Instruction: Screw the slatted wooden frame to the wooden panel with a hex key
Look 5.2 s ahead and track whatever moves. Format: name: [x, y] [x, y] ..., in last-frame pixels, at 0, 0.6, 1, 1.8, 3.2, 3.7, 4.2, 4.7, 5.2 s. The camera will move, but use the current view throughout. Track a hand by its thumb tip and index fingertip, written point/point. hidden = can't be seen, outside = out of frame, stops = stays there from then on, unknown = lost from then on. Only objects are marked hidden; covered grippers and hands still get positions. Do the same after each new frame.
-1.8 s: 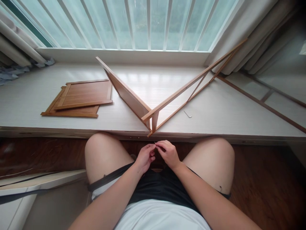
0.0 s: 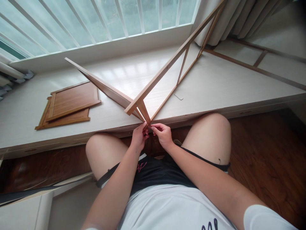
right hand: [152, 128]/[151, 126] [153, 128]/[152, 126] [153, 128]/[151, 126] [152, 126]/[152, 130] [155, 125]/[154, 133] [152, 128]/[152, 132] [151, 129]/[151, 128] stops

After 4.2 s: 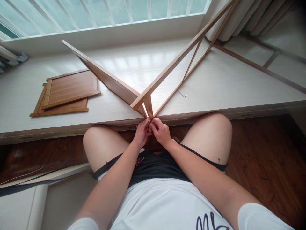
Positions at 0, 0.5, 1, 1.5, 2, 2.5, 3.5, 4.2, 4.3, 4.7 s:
left hand: [149, 119]/[150, 124] [148, 119]/[150, 123] [146, 119]/[149, 123] [146, 119]/[148, 123] [145, 119]/[149, 125] [142, 119]/[150, 124] stops

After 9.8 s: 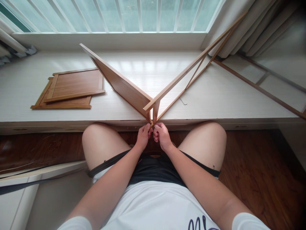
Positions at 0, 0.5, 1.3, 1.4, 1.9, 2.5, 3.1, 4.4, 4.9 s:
small metal hex key: [183, 102] [183, 102] [183, 102] [183, 102] [183, 102] [183, 102] [183, 102] [183, 102] [182, 115]
left hand: [149, 124]/[151, 132] [149, 124]/[152, 132] [149, 124]/[152, 132] [149, 124]/[151, 132] [150, 122]/[151, 127] [154, 123]/[153, 125] [154, 123]/[153, 125] [155, 130]/[158, 130] [162, 133]/[165, 134]
right hand: [156, 126]/[156, 128] [154, 126]/[156, 128] [155, 127]/[156, 127] [154, 127]/[156, 127] [155, 127]/[156, 127] [157, 128]/[157, 127] [157, 125]/[155, 130] [186, 104]/[185, 105] [187, 118]/[185, 118]

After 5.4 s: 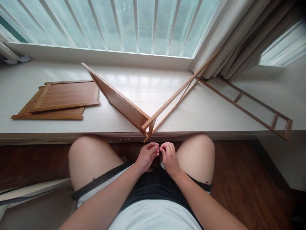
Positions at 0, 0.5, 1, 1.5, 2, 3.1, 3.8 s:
left hand: [158, 146]/[158, 145] [155, 143]/[155, 142] [155, 142]/[155, 141] stops
right hand: [162, 148]/[160, 151] [160, 148]/[160, 147] [160, 148]/[160, 145] [158, 146]/[157, 149] [157, 147]/[157, 148] [158, 148]/[159, 144] [158, 148]/[158, 144]

